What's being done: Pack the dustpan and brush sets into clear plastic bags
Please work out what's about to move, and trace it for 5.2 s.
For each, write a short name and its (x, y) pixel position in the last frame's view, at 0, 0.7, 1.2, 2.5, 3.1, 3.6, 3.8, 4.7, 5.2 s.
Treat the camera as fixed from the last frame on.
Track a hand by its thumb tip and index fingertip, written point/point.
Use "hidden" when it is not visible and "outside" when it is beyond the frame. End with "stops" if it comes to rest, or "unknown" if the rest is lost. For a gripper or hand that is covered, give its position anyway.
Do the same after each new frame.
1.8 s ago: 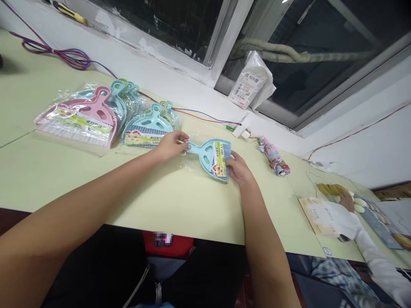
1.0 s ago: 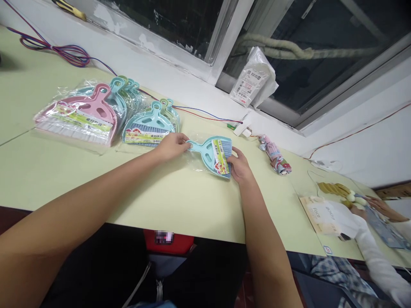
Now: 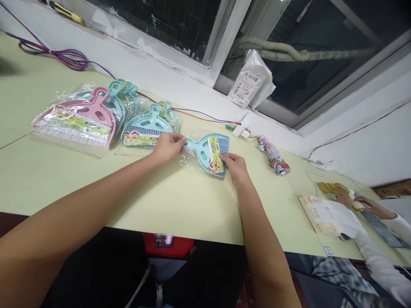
clear plastic bag: (194, 154) (196, 153) (197, 153) (198, 152) (200, 152) stops
right hand: (220, 155)/(221, 157) (221, 154)/(221, 155) (220, 154)/(220, 155) (231, 149)/(230, 152) (230, 150)/(223, 150) (225, 155)/(220, 152) (226, 153)/(221, 150) (231, 149)/(226, 152) (234, 149)/(233, 154)

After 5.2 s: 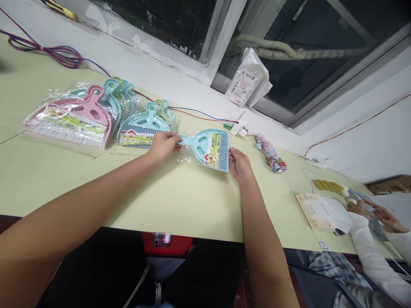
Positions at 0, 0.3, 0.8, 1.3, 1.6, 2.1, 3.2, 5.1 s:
light blue dustpan and brush set: (210, 148) (209, 148) (207, 147) (205, 146) (203, 156) (211, 182) (251, 153) (252, 146)
clear plastic bag: (200, 151) (203, 150) (207, 150) (208, 150) (206, 159) (212, 186) (251, 155) (251, 148)
left hand: (182, 137)/(182, 138) (181, 137)/(181, 138) (179, 135)/(180, 137) (176, 133)/(176, 134) (178, 135)/(176, 136) (199, 148)/(197, 151) (204, 157)/(204, 164) (206, 177)/(199, 180)
right hand: (231, 147)/(230, 153) (231, 148)/(231, 152) (233, 149)/(232, 153) (242, 152)/(241, 155) (242, 152)/(240, 155) (192, 155)/(201, 154) (250, 136)/(257, 138) (177, 135)/(182, 143)

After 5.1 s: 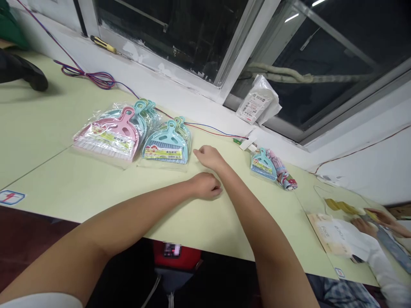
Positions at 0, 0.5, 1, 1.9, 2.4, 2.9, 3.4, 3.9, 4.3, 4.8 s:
light blue dustpan: (166, 145) (166, 145) (212, 149) (207, 170) (207, 162) (211, 162) (213, 161) (214, 166) (208, 172) (237, 159)
light blue hand brush: (166, 145) (166, 145) (212, 148) (206, 168) (206, 160) (211, 161) (212, 161) (213, 164) (208, 171) (236, 158)
colorful paper label: (164, 153) (164, 153) (213, 158) (209, 178) (211, 170) (216, 170) (219, 169) (221, 172) (218, 177) (244, 166)
clear plastic bag: (165, 149) (165, 149) (213, 155) (208, 174) (208, 165) (211, 164) (211, 161) (206, 159) (196, 163) (188, 158)
left hand: (220, 191)/(213, 194) (219, 190)/(223, 186) (195, 136)/(206, 143) (204, 152)/(197, 139) (198, 148)/(191, 133) (200, 145)/(192, 134) (196, 139)/(191, 136) (191, 134)/(188, 139) (197, 144)/(192, 150) (177, 134)/(175, 129)
right hand: (195, 151)/(199, 158) (189, 155)/(190, 156) (234, 156)/(237, 161) (226, 169)/(226, 170) (221, 171)/(221, 175) (216, 172)/(220, 173) (221, 171)/(223, 171) (223, 173)/(223, 171) (220, 177)/(218, 174) (242, 167)/(244, 167)

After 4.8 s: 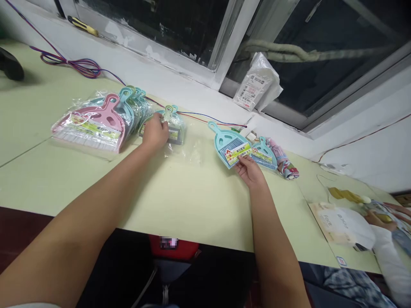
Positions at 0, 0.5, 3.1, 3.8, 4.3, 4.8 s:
light blue dustpan: (231, 147) (222, 149) hidden (175, 115) (191, 136) (207, 156)
light blue hand brush: (231, 146) (222, 148) hidden (174, 116) (188, 133) (206, 156)
colorful paper label: (239, 154) (230, 154) (232, 149) (227, 148) stops
clear plastic bag: (182, 149) (189, 150) (190, 158) (186, 153) (213, 141) (219, 140)
left hand: (167, 122)/(165, 117) (192, 150)/(188, 134) unknown
right hand: (238, 156)/(240, 156) (230, 157)/(232, 157) (221, 155)/(225, 147) (199, 149)/(204, 146) (230, 144)/(232, 143) (224, 154)/(221, 149)

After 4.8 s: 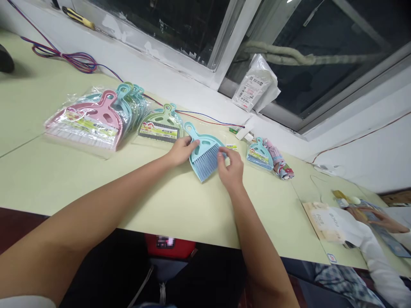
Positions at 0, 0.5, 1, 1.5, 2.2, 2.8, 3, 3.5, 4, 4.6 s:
light blue dustpan: (205, 155) (204, 174) (201, 182) (202, 167) (191, 170) (191, 175) stops
light blue hand brush: (205, 155) (209, 172) (213, 176) (237, 169) (223, 170) (228, 171) stops
left hand: (201, 141)/(196, 146) (213, 151)/(213, 152) (214, 153)/(213, 157) (199, 147)/(197, 151) (196, 130)/(197, 133) (179, 114)/(208, 125) (181, 117)/(211, 132) (188, 121)/(215, 135) (192, 122)/(218, 139) (197, 123)/(214, 149)
right hand: (222, 154)/(219, 149) (211, 159)/(215, 154) (211, 162)/(216, 159) (238, 159)/(240, 157) (227, 161)/(228, 161) (218, 156)/(216, 160) (218, 156)/(215, 160) (189, 172)/(189, 179) (190, 172)/(189, 179) (191, 165)/(191, 172)

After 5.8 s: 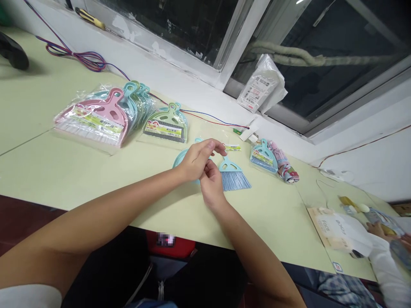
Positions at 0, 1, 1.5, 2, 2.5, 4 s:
light blue dustpan: (180, 161) (180, 161) (180, 161) (180, 161) (180, 161) (202, 171)
light blue hand brush: (232, 172) (232, 172) (232, 172) (232, 172) (232, 172) (224, 177)
left hand: (214, 139)/(226, 151) (211, 143)/(219, 140) (202, 134)/(197, 145) (194, 134)/(187, 144) (193, 140)/(195, 141) (196, 146)/(195, 136)

